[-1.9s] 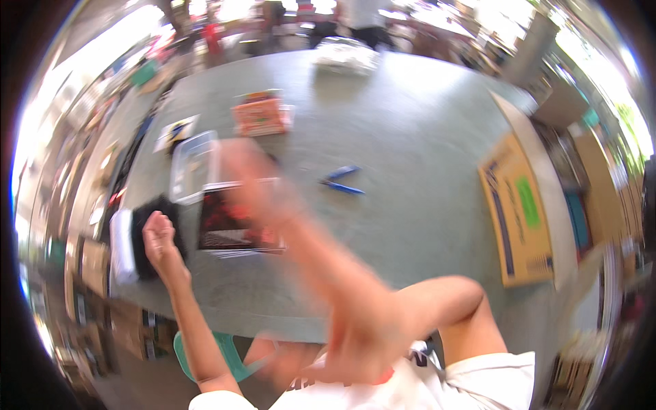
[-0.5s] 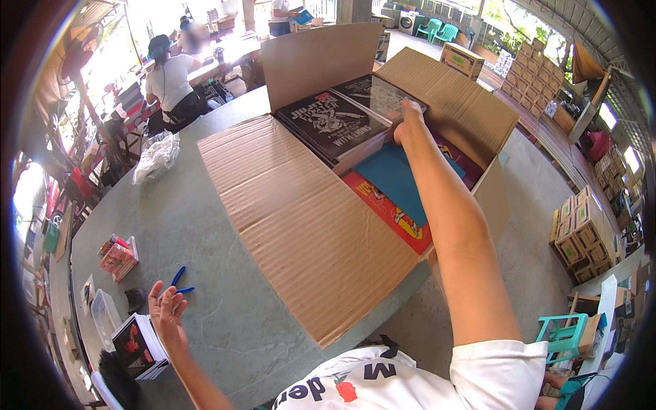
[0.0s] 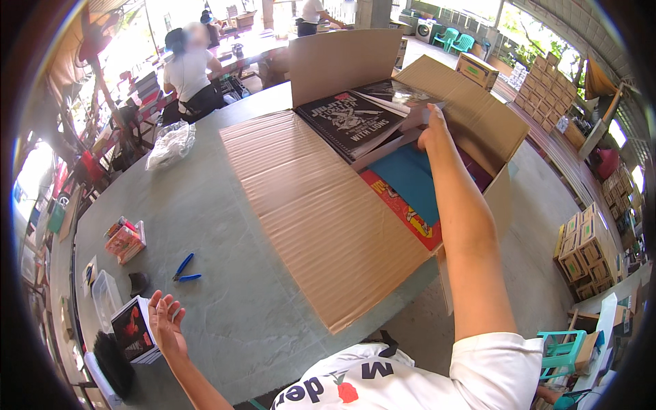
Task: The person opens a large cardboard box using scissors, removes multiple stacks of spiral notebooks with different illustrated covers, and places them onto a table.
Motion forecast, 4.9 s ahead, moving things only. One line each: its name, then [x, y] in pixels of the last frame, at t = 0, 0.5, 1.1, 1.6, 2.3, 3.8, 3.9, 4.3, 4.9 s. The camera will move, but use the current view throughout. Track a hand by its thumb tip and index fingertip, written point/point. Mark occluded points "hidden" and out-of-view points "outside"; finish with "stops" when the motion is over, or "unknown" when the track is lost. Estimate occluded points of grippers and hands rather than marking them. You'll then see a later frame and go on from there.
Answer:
stack of black Jujitsu notebooks: [398, 100] [397, 99] [399, 85] outside [117, 326] stops
stack of black Jujitsu notebooks: [351, 123] [351, 123] [351, 123] [351, 123] [351, 123] [351, 123] [351, 123] [337, 128] [398, 113]
left hand: [157, 301]/[156, 293] [161, 325]/[160, 316] [198, 334]/[199, 326] [133, 313]/[142, 300] [101, 327]/[104, 317] [120, 321]/[114, 313] [126, 316]/[119, 308] [123, 323]/[119, 316] [173, 288]/[171, 274]
right hand: [426, 99]/[413, 107] [436, 92]/[423, 99] [424, 88]/[424, 87] [424, 15]/[377, 3] [129, 314]/[142, 321] [361, 109]/[363, 122] [366, 104]/[363, 122] [361, 102]/[359, 124] [437, 107]/[426, 106]

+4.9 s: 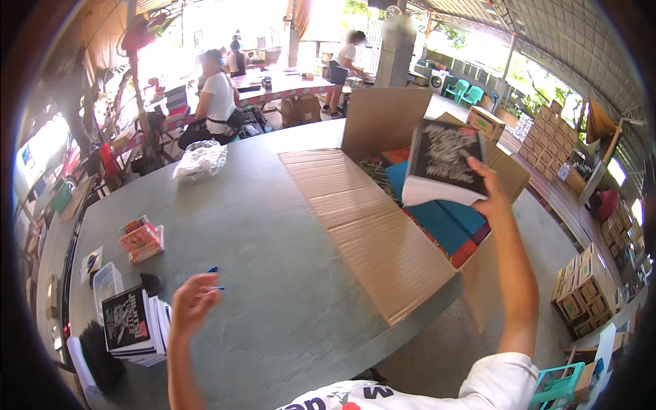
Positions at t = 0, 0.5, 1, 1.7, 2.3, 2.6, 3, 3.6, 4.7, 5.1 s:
stack of black Jujitsu notebooks: [447, 162] [105, 231] [102, 294] [137, 317] [115, 311] stops
blue plastic sheet: [441, 217] [441, 217] [441, 217] [441, 217] [441, 217] [441, 217] [434, 211] [461, 199] [327, 317] [327, 317]
blue-handled cutting pliers: [214, 279] [214, 279] [214, 279] [214, 279] [214, 279] [214, 279] [214, 279] [234, 281] [322, 306] [322, 306]
left hand: [215, 293]/[212, 279] [114, 231]/[147, 180] [88, 295]/[90, 283] [91, 305]/[106, 297] [218, 383]/[219, 370] [285, 341]/[287, 327] [275, 300]/[266, 287] [229, 297]/[222, 292] [300, 300]/[290, 287] [462, 302]/[465, 271]
right hand: [469, 160]/[459, 158] [232, 188]/[243, 163] [127, 267]/[141, 270] [151, 266]/[159, 270] [254, 334]/[257, 312] [483, 269]/[479, 255] [458, 228]/[461, 208] [485, 204]/[487, 194] [470, 309]/[465, 272] [461, 272]/[467, 255]

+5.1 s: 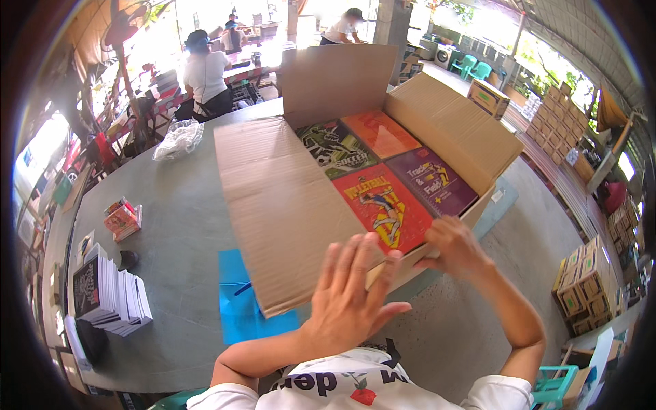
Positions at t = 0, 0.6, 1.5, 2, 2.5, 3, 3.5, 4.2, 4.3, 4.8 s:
stack of red Volleyball notebooks: [382, 208] [383, 196] [387, 209] [388, 206] [392, 188] [400, 175] [395, 193] [161, 210] [148, 259] [166, 288]
left hand: [398, 311]/[399, 272] [332, 304]/[319, 279] [206, 283]/[193, 280] [369, 282]/[350, 264] [405, 312]/[409, 290] [382, 179]/[388, 201] [407, 187]/[391, 205] [151, 246]/[178, 219] [137, 294]/[157, 267] [157, 303]/[168, 299]
right hand: [419, 265]/[430, 244] [383, 263]/[378, 257] [376, 284]/[371, 268] [375, 276]/[366, 262] [411, 245]/[395, 229] [426, 211]/[412, 202] [444, 176]/[434, 174] [327, 350]/[302, 353] [264, 314]/[239, 335] [182, 282]/[184, 285]

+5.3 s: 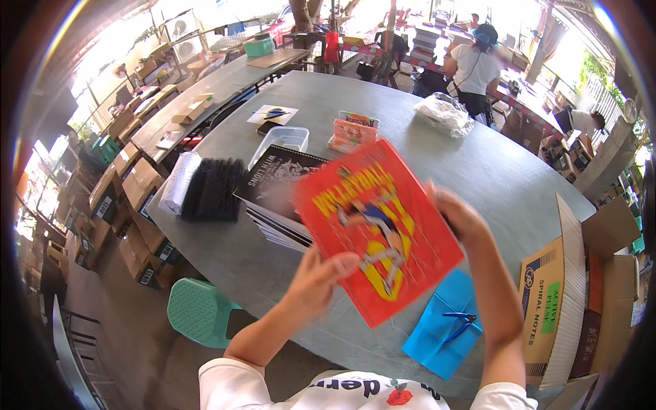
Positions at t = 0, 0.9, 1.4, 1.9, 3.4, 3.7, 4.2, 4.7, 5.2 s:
stack of red Volleyball notebooks: [377, 232] [290, 182] [298, 174] stops
stack of red Volleyball notebooks: [576, 333] [576, 333] [576, 333] [576, 333] [564, 343] [571, 343] [575, 342] [587, 341] [583, 369]
left hand: [351, 258]/[350, 229] [261, 206]/[267, 225] [336, 246]/[325, 245] outside/[559, 389] [543, 397]/[553, 385] [571, 394]/[572, 371] [575, 359]/[548, 354] [581, 354]/[574, 351] [567, 393]/[568, 365]
right hand: [423, 191]/[402, 194] [321, 156]/[327, 159] [561, 175]/[567, 129] [547, 396]/[560, 383] [548, 373]/[539, 353] [560, 367]/[556, 349] [564, 359]/[563, 335] [605, 335]/[604, 319] unknown

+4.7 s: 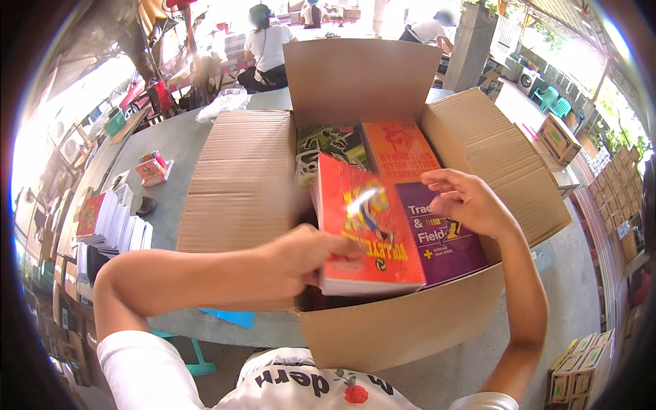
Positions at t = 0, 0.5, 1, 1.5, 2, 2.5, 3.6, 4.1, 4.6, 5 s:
stack of red Volleyball notebooks: [364, 225] [127, 261] [83, 195] [94, 203] stops
blue-handled cutting pliers: [111, 182] [111, 182] [111, 182] [111, 182] [111, 182] [111, 182] [111, 182] [120, 172] [69, 171] [64, 204]
left hand: [358, 249]/[357, 248] [128, 285]/[158, 259] [53, 202]/[69, 194] [80, 197]/[92, 194] [94, 231]/[89, 219] [173, 288]/[171, 282] [126, 188]/[126, 181] [128, 179]/[128, 182] [74, 187]/[74, 181] [58, 211]/[55, 194]
right hand: [432, 199]/[424, 178] [254, 112]/[241, 157] [105, 159]/[118, 171] [105, 202]/[128, 229] [115, 140]/[165, 163] [204, 374]/[212, 344] [212, 252]/[224, 253] [205, 253]/[218, 255] [181, 234]/[190, 235] [224, 316]/[228, 307]

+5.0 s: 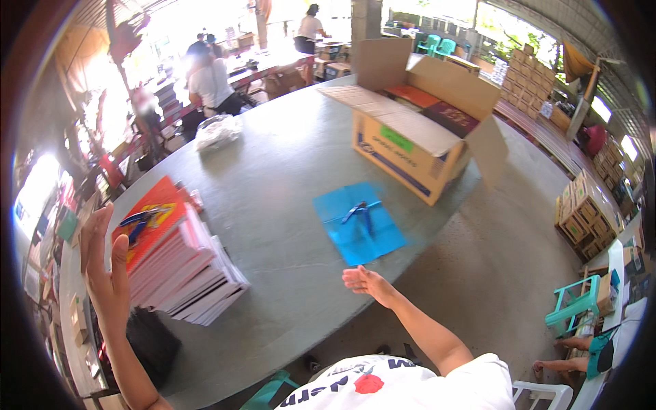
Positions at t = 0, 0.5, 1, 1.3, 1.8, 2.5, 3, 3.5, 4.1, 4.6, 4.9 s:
stack of purple Track & Field notebooks: [451, 117] [451, 117] [451, 117] [451, 117] [451, 117] [445, 123] [445, 120] [455, 105] [456, 103] [455, 104] [453, 109]
left hand: [125, 239]/[114, 211] [463, 158]/[465, 134] [449, 161]/[443, 140] [460, 161]/[456, 146] [427, 152]/[426, 158] [418, 138]/[414, 144] [417, 140]/[413, 143] [446, 155]/[446, 160] [436, 150]/[434, 156] [436, 133]/[435, 136] [440, 128]/[438, 131]
right hand: [359, 266]/[343, 273] [476, 265]/[464, 262] [502, 186]/[501, 176] [483, 139]/[482, 126] [477, 130]/[471, 129] [462, 149]/[454, 146] [463, 147]/[456, 142] [476, 117]/[463, 117] [478, 115]/[465, 114] [477, 117]/[467, 114] [476, 121]/[463, 121]

